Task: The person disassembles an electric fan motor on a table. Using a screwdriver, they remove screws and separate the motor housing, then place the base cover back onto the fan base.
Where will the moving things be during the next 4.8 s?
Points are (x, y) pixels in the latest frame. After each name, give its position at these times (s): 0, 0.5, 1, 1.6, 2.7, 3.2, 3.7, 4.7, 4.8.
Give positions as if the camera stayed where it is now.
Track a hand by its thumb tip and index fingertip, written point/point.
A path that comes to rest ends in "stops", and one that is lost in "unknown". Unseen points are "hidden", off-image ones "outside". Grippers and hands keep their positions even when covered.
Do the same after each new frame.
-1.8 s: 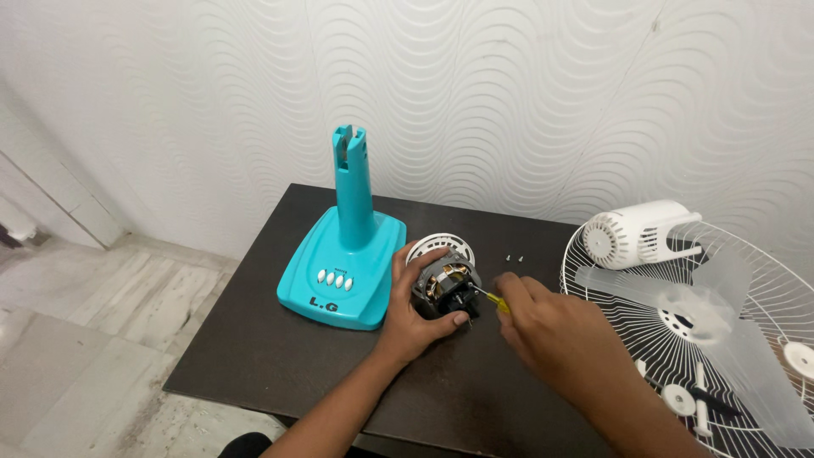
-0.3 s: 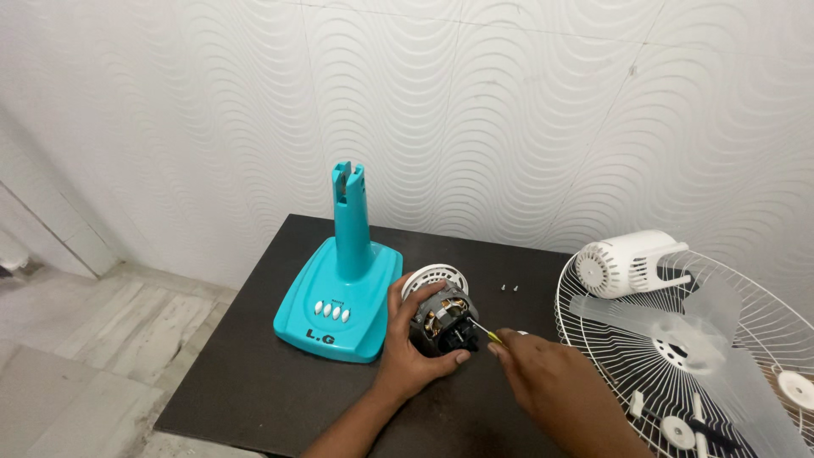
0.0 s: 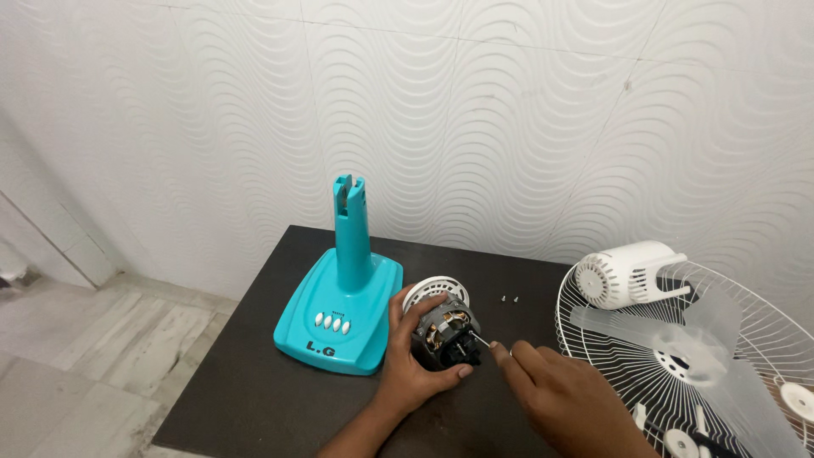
fan motor with white mounting plate: (443, 326) (442, 328) (446, 329) (452, 335) stops
yellow-handled screwdriver: (497, 350) (496, 353) (502, 356) (507, 369) (523, 382) (519, 385) (518, 383) (507, 368) (506, 366)
left hand: (472, 369)/(445, 298) (475, 373)/(445, 298) (477, 376)/(447, 299) (481, 384)/(458, 305) (482, 386)/(460, 309) (487, 390)/(464, 311) (485, 389)/(466, 313) (483, 389)/(455, 309) (482, 389)/(457, 308)
right hand: (518, 384)/(498, 344) (505, 384)/(500, 350) (508, 383)/(507, 359) (511, 395)/(509, 362) (517, 397)/(522, 374) (513, 399)/(514, 373) (516, 394)/(512, 377) (513, 397)/(514, 362) (508, 393)/(511, 361)

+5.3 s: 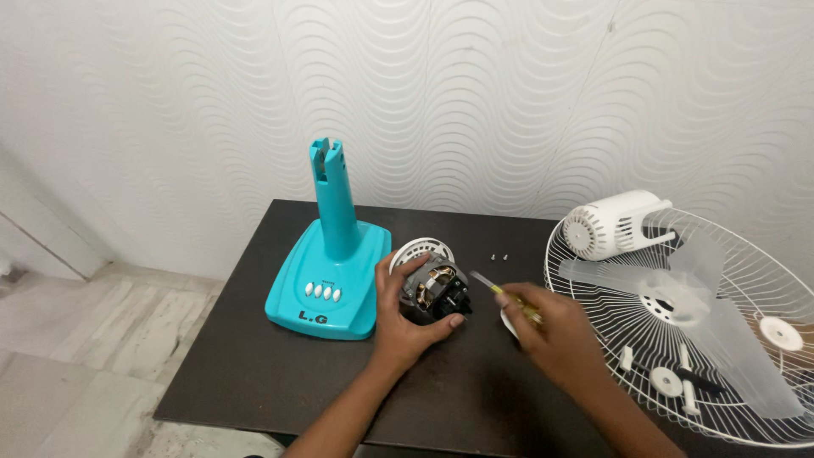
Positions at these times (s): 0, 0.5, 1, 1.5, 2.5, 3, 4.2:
yellow-handled screwdriver: (509, 298) (493, 326) (489, 329) (490, 339) stops
left hand: (462, 319)/(426, 258) (449, 310)/(427, 259) (421, 290)/(421, 254) (370, 278)/(401, 249) (404, 277)/(400, 254) (405, 277)/(398, 251) (426, 287)/(402, 254)
right hand: (504, 302)/(501, 294) (487, 351)/(488, 330) (478, 353)/(486, 335) (476, 352)/(490, 319) (529, 348)/(522, 314) (525, 354)/(545, 332) (543, 354)/(532, 330)

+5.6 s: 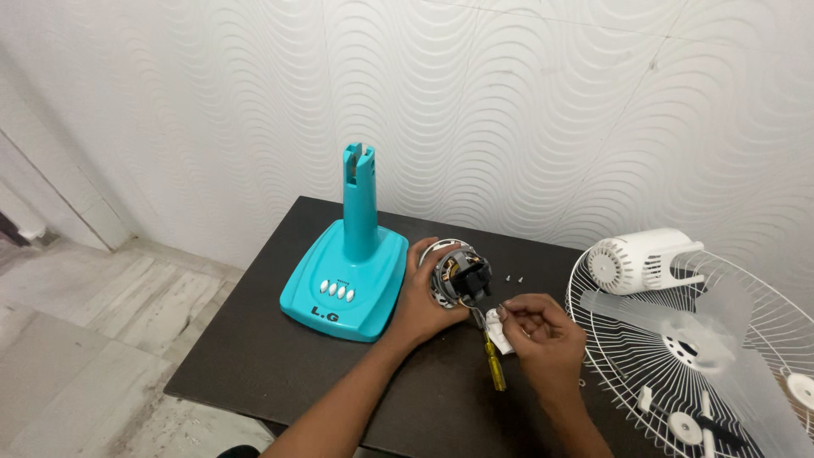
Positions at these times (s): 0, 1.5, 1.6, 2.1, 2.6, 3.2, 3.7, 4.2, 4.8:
fan motor with white mounting plate: (458, 275) (472, 283) (472, 283) (477, 291) (480, 299) stops
left hand: (468, 311)/(457, 249) (483, 313)/(471, 254) (482, 314)/(468, 255) (483, 320)/(474, 263) (485, 330)/(481, 270) (485, 331)/(480, 272) stops
right hand: (504, 316)/(508, 303) (508, 324)/(510, 314) (502, 322)/(504, 312) (504, 323)/(505, 314) (509, 331)/(508, 316) (508, 337)/(501, 315) (504, 323)/(504, 313) (508, 331)/(504, 315) (507, 335)/(506, 325)

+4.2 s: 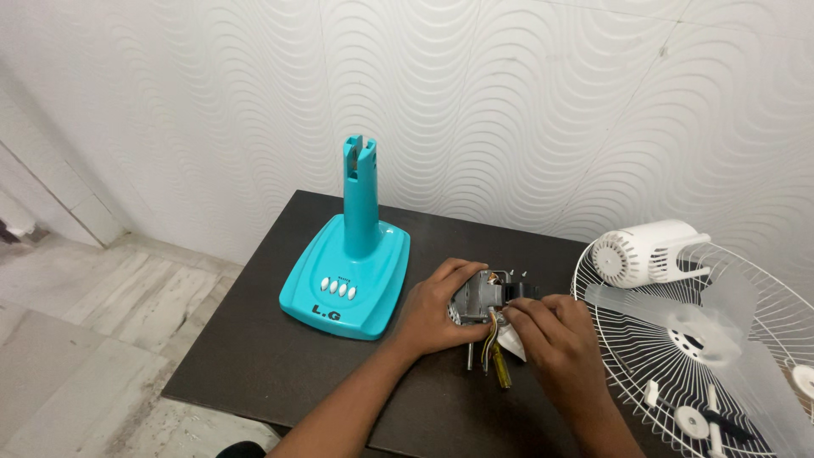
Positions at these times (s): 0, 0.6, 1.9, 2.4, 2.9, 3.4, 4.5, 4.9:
yellow-handled screwdriver: (499, 360) (499, 360) (498, 351) (529, 367) (583, 328) (557, 312) (550, 309) (550, 311)
right hand: (515, 323)/(510, 307) (514, 327)/(513, 317) (498, 366)/(508, 350) (526, 385)/(532, 363) (574, 336)/(577, 309) (572, 331)/(559, 306) (552, 322)/(566, 306) (554, 327)/(567, 306)

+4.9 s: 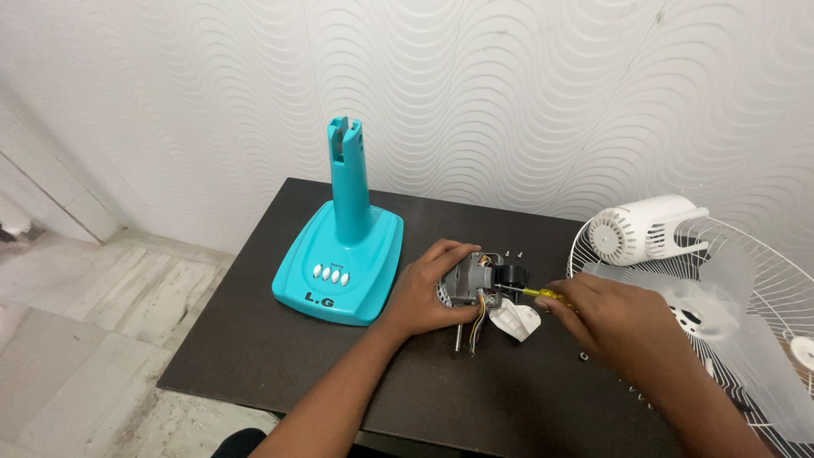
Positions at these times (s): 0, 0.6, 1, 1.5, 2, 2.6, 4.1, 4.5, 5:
right hand: (542, 311)/(555, 289) (547, 308)/(556, 289) (544, 310)/(554, 290) (542, 309)/(551, 290) (538, 311)/(548, 290) (531, 305)/(546, 295) (533, 303)/(544, 285) (538, 309)/(542, 284) (530, 305)/(537, 287)

